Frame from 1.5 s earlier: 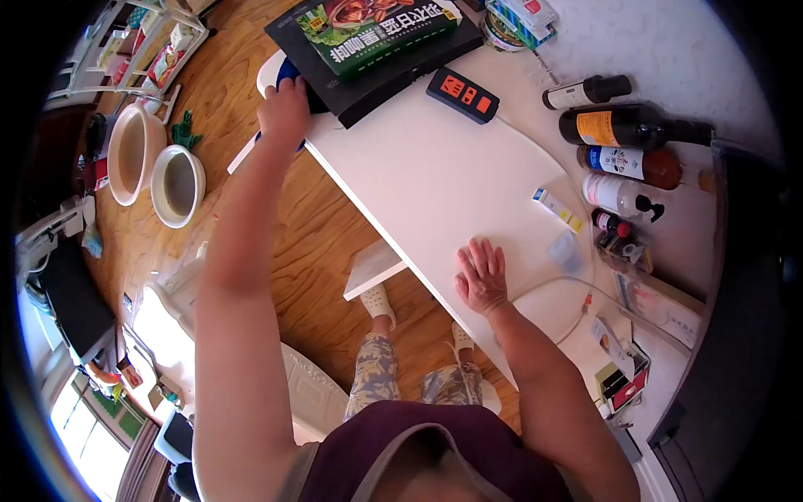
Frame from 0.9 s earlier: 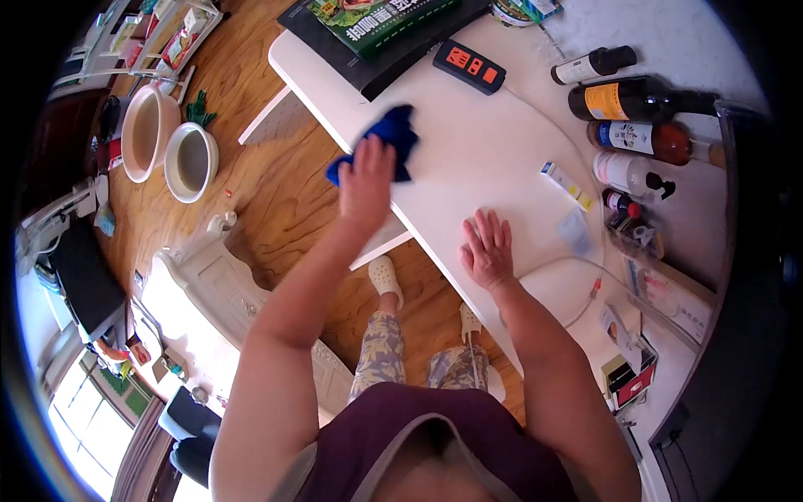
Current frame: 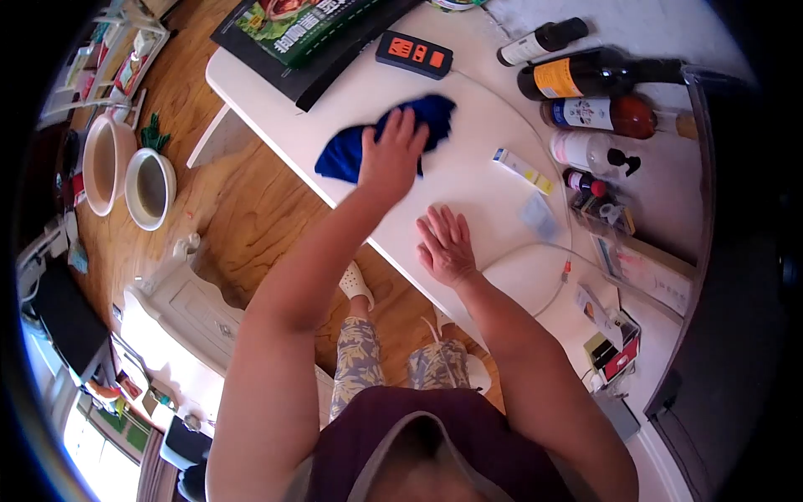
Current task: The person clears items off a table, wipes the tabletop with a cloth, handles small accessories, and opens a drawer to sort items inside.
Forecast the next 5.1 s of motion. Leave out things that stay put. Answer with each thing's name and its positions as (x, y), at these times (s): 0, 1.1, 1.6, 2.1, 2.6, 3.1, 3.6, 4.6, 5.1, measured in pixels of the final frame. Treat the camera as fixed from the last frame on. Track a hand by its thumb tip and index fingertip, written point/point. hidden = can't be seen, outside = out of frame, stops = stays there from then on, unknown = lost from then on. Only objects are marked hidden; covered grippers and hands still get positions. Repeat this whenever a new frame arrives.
dark blue cloth: (383, 136) (353, 329) (246, 405) (246, 405) (244, 403) (245, 401) (245, 407) (247, 404) (239, 404)
white cabinet door: (341, 246) (341, 246) (341, 246) (332, 256) (352, 188) (344, 180) stops
clear plastic ball: hidden hidden (244, 217) (244, 217) (244, 217) (244, 217) (244, 217) (224, 231) (206, 316)
left hand: (406, 155)/(421, 126) (365, 348)/(363, 330) (255, 403)/(242, 405) (254, 402)/(241, 405) (251, 401)/(239, 404) (255, 401)/(243, 405) (256, 407)/(246, 411) (256, 406)/(245, 409) (230, 328)/(224, 325)
right hand: (423, 249)/(420, 223) (422, 245)/(416, 228) (418, 244)/(410, 229) (322, 299)/(314, 283) (318, 198)/(316, 180) (374, 224)/(377, 215) (377, 215)/(378, 210) (242, 194)/(243, 199) (213, 256)/(212, 271)

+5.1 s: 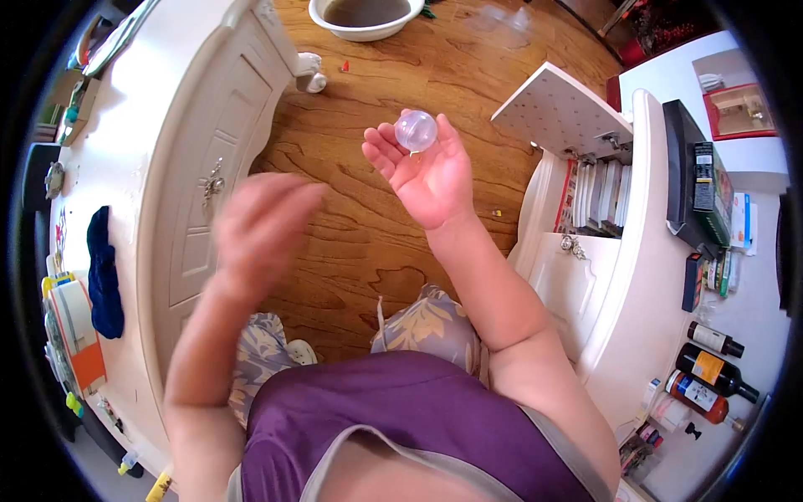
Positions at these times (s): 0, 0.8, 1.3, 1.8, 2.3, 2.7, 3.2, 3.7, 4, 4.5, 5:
clear plastic ball: (415, 131) (179, 268) (139, 293) (142, 302) (166, 279) (167, 296) (162, 288) (195, 244) (211, 228) (190, 233) (206, 248)
small gold ring: hidden (286, 213) (247, 204) (253, 209) (290, 180) (284, 204) (278, 204) (263, 211) (272, 199) (267, 198) (280, 201)
small pink cap: hidden hidden hidden (243, 223) (217, 209) (203, 216) (184, 226) (163, 238) (158, 236) (169, 218) (243, 215)
left hand: (289, 206)/(302, 189) (287, 229)/(278, 225) (249, 221)/(235, 223) (253, 220)/(229, 209) (252, 206)/(260, 184) (276, 211)/(282, 198) (263, 196)/(279, 192) (227, 180)/(272, 163) (233, 177)/(279, 167) (251, 179)/(282, 169) (245, 180)/(292, 172)
right hand: (446, 116)/(409, 118) (325, 155)/(294, 175) (269, 200)/(260, 192) (258, 223)/(253, 204) (298, 181)/(283, 182) (289, 204)/(285, 212) (287, 197)/(283, 209) (356, 146)/(317, 161) (364, 147)/(332, 152) (342, 156)/(326, 153) (324, 170)/(310, 176)

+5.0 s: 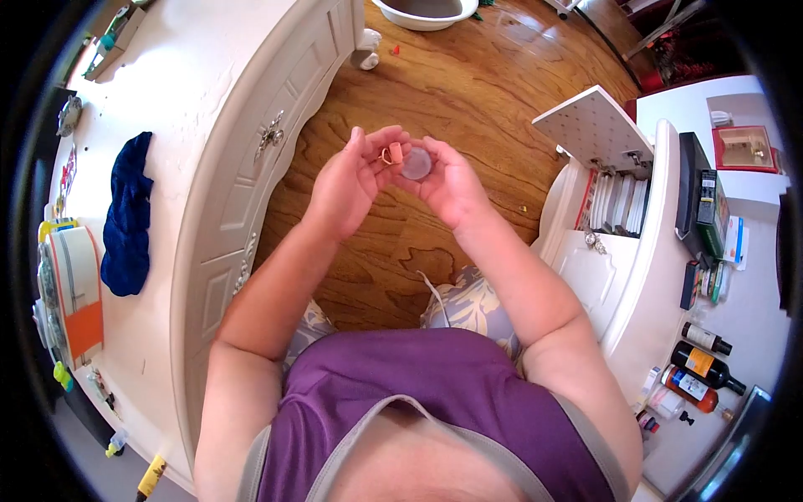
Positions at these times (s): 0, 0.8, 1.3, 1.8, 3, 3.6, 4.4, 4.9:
clear plastic ball: (415, 163) (424, 143) (431, 147) (464, 220) hidden hidden hidden hidden
round stool with fishbone pattern: hidden hidden hidden hidden hidden hidden outside (307, 482)
left hand: (354, 127)/(400, 131) (409, 174)/(416, 153) (406, 175)/(403, 171) (389, 201)/(383, 199) (438, 228)/(442, 219) (430, 219)/(436, 207) (240, 434)/(237, 427) (314, 460)/(312, 478)
right hand: (430, 137)/(411, 139) (447, 126)/(416, 125) (457, 125)/(432, 124) (475, 187)/(470, 193) (441, 189)/(418, 202) (574, 198)/(566, 196) (88, 288)/(63, 270) (130, 268)/(105, 267)

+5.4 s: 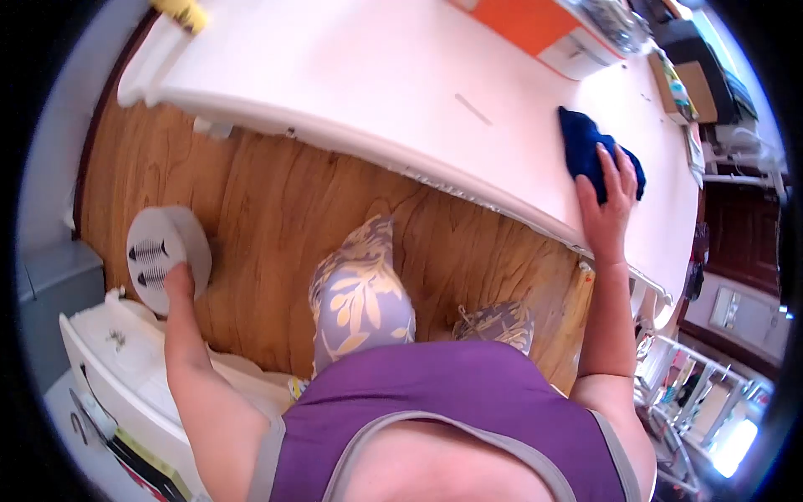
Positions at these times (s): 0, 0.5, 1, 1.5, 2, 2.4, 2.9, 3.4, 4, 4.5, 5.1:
round stool with fishbone pattern: (164, 257) (267, 294) (268, 297) (273, 326) hidden hidden hidden hidden hidden hidden hidden
pale green tissue packet: (238, 0) (238, 0) (238, 0) (238, 0) (238, 0) (238, 0) outside outside outside stops
left hand: (187, 266)/(186, 272) (300, 324)/(299, 321) (246, 279)/(224, 256) (271, 334)/(253, 322) (302, 339)/(291, 327) (269, 277)/(268, 275) outside outside outside outside outside
right hand: (584, 179)/(602, 149) (583, 190)/(605, 157) (586, 190)/(610, 158) (588, 192)/(611, 164) (591, 192)/(612, 166) (592, 190)/(613, 164) (598, 181)/(611, 158) (599, 176)/(611, 154) (602, 179)/(614, 158) stops

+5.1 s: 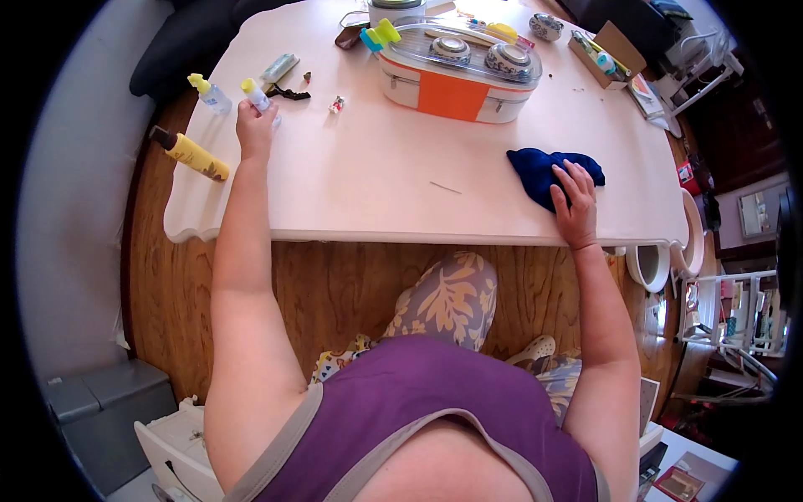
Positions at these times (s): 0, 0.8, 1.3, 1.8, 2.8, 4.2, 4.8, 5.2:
small brown hair claw: (307, 77) (322, 80) (334, 84) (332, 90) hidden hidden hidden hidden
left hand: (274, 102)/(263, 102) (316, 73)/(318, 69) (324, 78)/(338, 74) (322, 89)/(336, 87) (341, 116)/(348, 102) (328, 96)/(343, 96) (343, 100)/(345, 93) (314, 87)/(313, 78)

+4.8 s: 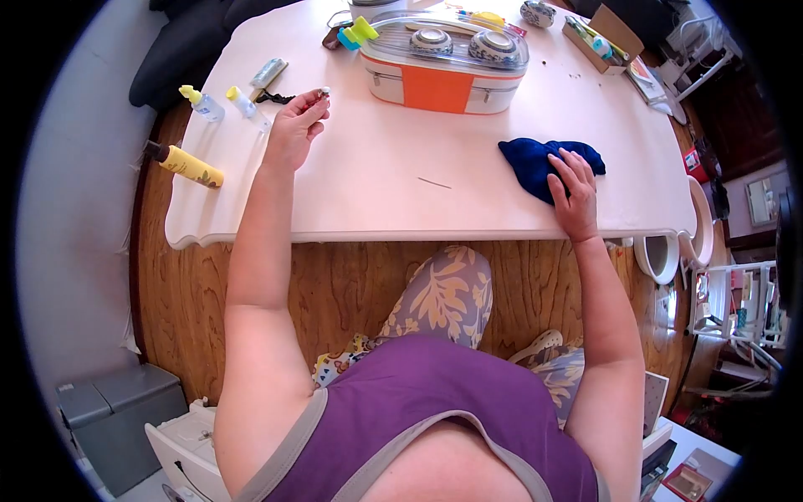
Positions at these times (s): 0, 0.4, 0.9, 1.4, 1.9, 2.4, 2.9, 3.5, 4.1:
slim clear bottle with yellow cap: (245, 105) (245, 105) (245, 105) (245, 105) (245, 105) (245, 105) (245, 105) (245, 105) (300, 69)
long black hair clip: (274, 98) (274, 98) (339, 111) (349, 121) (337, 117) (366, 182) (404, 300) (436, 182) (442, 155)
left hand: (324, 101)/(327, 94) (300, 90)/(299, 81) (341, 121)/(348, 106) (343, 110)/(329, 119) (331, 110)/(334, 112) (360, 142)/(382, 148) (405, 187)/(424, 206) (269, 136)/(274, 134) (313, 80)/(305, 86)

